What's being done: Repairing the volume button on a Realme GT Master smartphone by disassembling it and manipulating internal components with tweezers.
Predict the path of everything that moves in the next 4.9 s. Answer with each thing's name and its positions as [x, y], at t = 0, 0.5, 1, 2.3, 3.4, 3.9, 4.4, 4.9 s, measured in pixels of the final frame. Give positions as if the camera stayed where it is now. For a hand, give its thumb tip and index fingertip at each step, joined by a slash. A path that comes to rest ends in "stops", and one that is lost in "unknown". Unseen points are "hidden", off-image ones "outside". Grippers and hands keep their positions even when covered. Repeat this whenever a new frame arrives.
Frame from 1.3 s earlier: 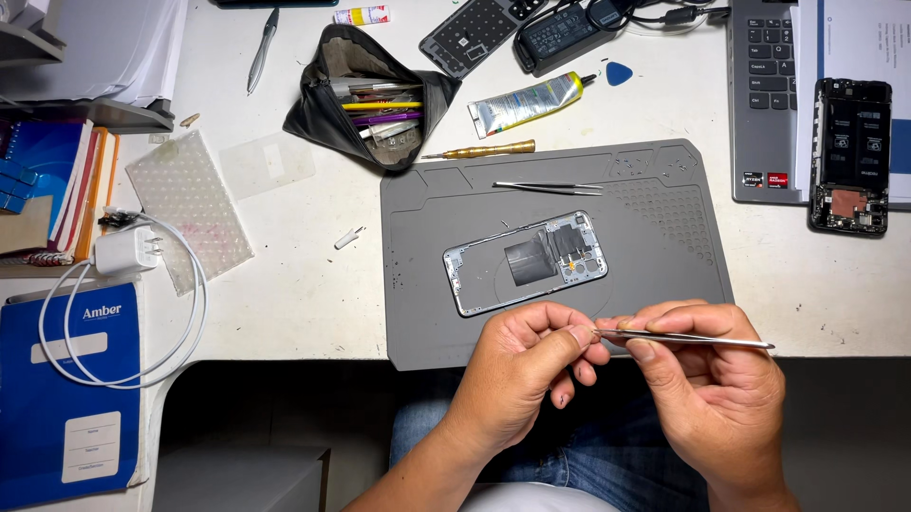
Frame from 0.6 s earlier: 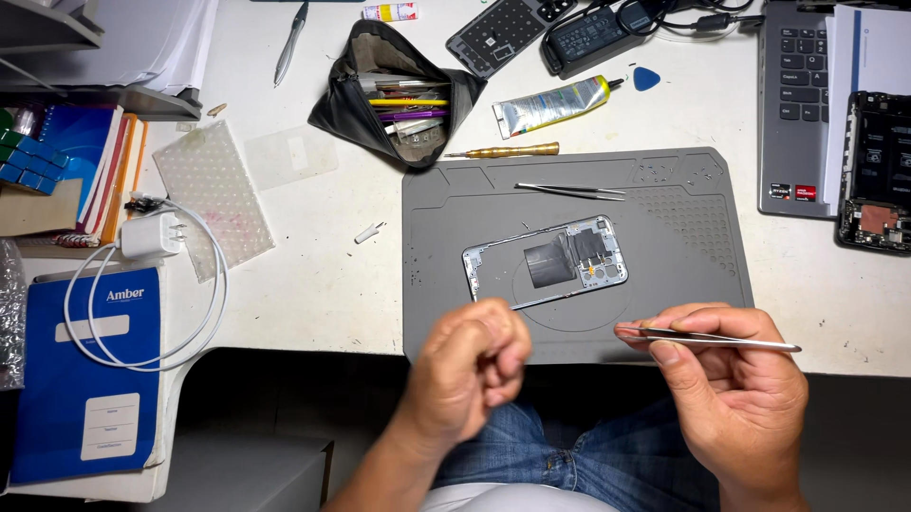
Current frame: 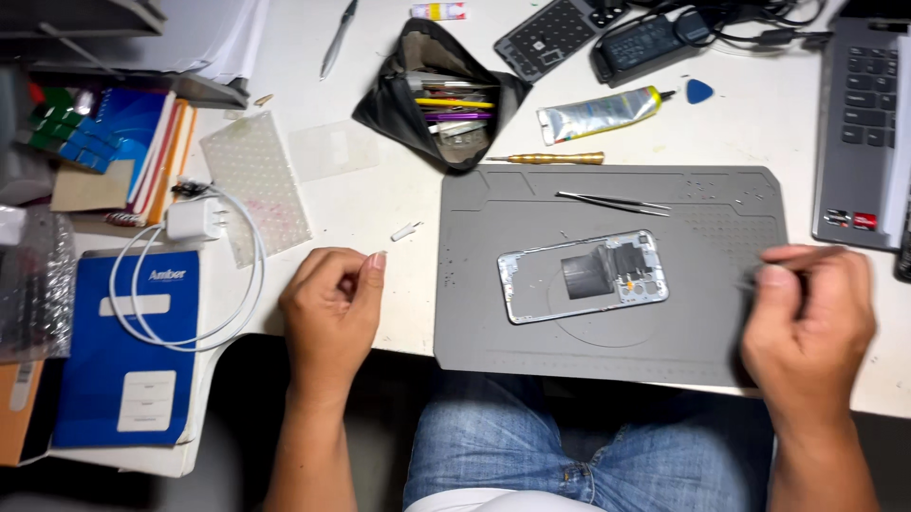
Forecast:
straight silver tweezers: [776, 289] [728, 261] hidden [478, 235] [687, 310] [710, 352] [692, 352] [694, 353]
left hand: [375, 256]/[370, 281] [376, 249]/[376, 251] [404, 262]/[410, 257] [410, 266]/[415, 258] [406, 271]/[415, 268] [548, 333]/[554, 332] [536, 305]/[538, 303] [578, 332]/[582, 334]
right hand: [785, 270]/[772, 263] [740, 271]/[734, 256] [809, 305]/[787, 291] [463, 251]/[469, 243] [642, 310]/[665, 304] [675, 351]/[692, 345] [656, 347]/[671, 342] [658, 345]/[676, 339]

